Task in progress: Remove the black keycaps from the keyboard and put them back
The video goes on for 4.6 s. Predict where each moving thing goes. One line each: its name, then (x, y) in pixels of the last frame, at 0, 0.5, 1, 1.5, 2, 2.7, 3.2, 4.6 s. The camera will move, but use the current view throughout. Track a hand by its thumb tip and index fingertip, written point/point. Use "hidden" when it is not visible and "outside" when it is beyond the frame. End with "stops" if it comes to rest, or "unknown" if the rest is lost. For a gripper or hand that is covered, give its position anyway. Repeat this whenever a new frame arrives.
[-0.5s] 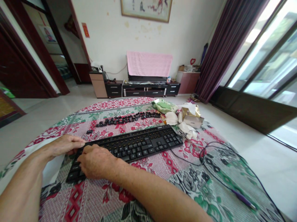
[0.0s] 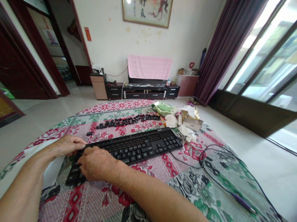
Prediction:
left hand: (86, 145)/(86, 146) (86, 146)/(87, 145) (85, 146)/(87, 147) (84, 147)/(87, 148) (83, 147)/(86, 147) (85, 140)/(86, 140) (90, 136)/(92, 132) (88, 135)/(94, 129)
right hand: (80, 168)/(83, 164) (80, 168)/(83, 164) (81, 168)/(84, 164) (97, 152)/(97, 153) (138, 132)/(135, 133) (146, 132)/(143, 132) (145, 131)/(144, 133) (107, 119)/(106, 119)

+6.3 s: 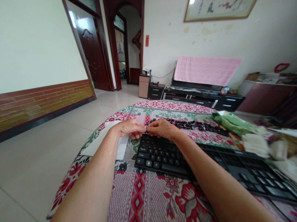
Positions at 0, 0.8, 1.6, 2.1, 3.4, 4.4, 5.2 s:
black keycap: (146, 131) (144, 134) (143, 136) (143, 137) hidden hidden hidden
black keycap: hidden hidden hidden hidden hidden (167, 108) (153, 136)
right hand: (149, 130)/(147, 132) (149, 134)/(145, 135) (146, 136)/(145, 137) (147, 136)/(146, 136) (168, 116)/(166, 115) (169, 108)/(166, 109) (155, 136)/(156, 138)

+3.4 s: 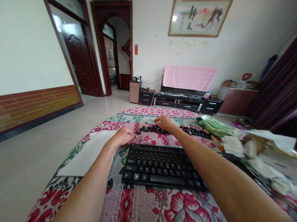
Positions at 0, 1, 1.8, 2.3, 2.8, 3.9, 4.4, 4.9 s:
black keycap: hidden (155, 115) (141, 145) (141, 145) (141, 146) hidden hidden hidden
black keycap: hidden hidden hidden hidden hidden hidden (149, 121) (147, 142)
left hand: (136, 136)/(135, 138) (135, 137)/(135, 138) (135, 139)/(135, 139) (139, 142)/(136, 144) (139, 145)/(136, 145) (140, 148)/(138, 147) stops
right hand: (157, 122)/(155, 121) (157, 115)/(155, 115) (143, 145)/(145, 147) (144, 145)/(145, 147) (143, 145)/(146, 147) (155, 124)/(156, 124) (151, 121)/(151, 126) (151, 143)/(146, 141)

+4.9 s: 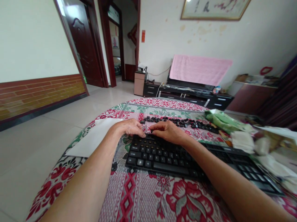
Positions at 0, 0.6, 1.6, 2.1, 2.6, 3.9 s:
black keycap: (151, 131) (148, 136) (150, 136) (150, 138) hidden hidden
left hand: (145, 136)/(142, 136) (145, 136)/(141, 135) (148, 136)/(141, 135) (149, 136)/(142, 135) stops
right hand: (155, 133)/(151, 130) (153, 136)/(151, 136) (155, 138)/(151, 138) (154, 138)/(153, 137) (164, 120)/(161, 120) (161, 117)/(162, 117)

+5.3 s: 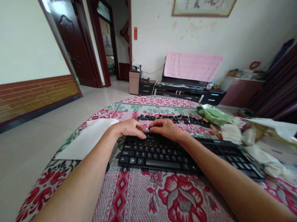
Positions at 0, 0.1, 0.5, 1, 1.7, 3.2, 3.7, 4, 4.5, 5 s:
black keycap: (149, 129) (149, 129) (149, 130) (149, 129) (146, 134) (156, 128) (144, 133) stops
left hand: (145, 137)/(145, 134) (144, 135)/(146, 133) (145, 136)/(144, 134) (142, 132)/(143, 132) (139, 134)/(143, 131) (142, 133)/(142, 133) (142, 132)/(141, 132) (139, 132)/(140, 131) (139, 132)/(139, 132) (140, 134)/(139, 133)
right hand: (153, 129)/(150, 128) (153, 130)/(150, 128) (153, 130)/(150, 129) (153, 127)/(146, 127) (150, 136)/(146, 133) (158, 126)/(156, 128) (149, 134)/(145, 132) (150, 133)/(147, 134) (148, 134)/(145, 135) (147, 134)/(145, 134)

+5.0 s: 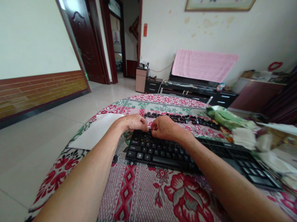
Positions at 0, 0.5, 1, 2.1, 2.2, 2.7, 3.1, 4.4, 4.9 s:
black keycap: (151, 131) (151, 131) (151, 132) (162, 127) (162, 127) (155, 131) (154, 131) hidden hidden
left hand: (148, 131)/(147, 130) (149, 129)/(147, 129) (150, 131)/(147, 130) (151, 132)/(148, 131) (151, 132)/(148, 130) (150, 132)/(147, 130) (151, 132)/(147, 131) (154, 133)/(147, 132) (154, 133)/(148, 132)
right hand: (155, 131)/(152, 131) (155, 130)/(152, 131) (155, 130)/(153, 132) (165, 126)/(163, 128) (166, 126)/(164, 128) (161, 132)/(157, 133) (158, 132)/(157, 133) (171, 112)/(168, 111) (170, 108)/(166, 107)

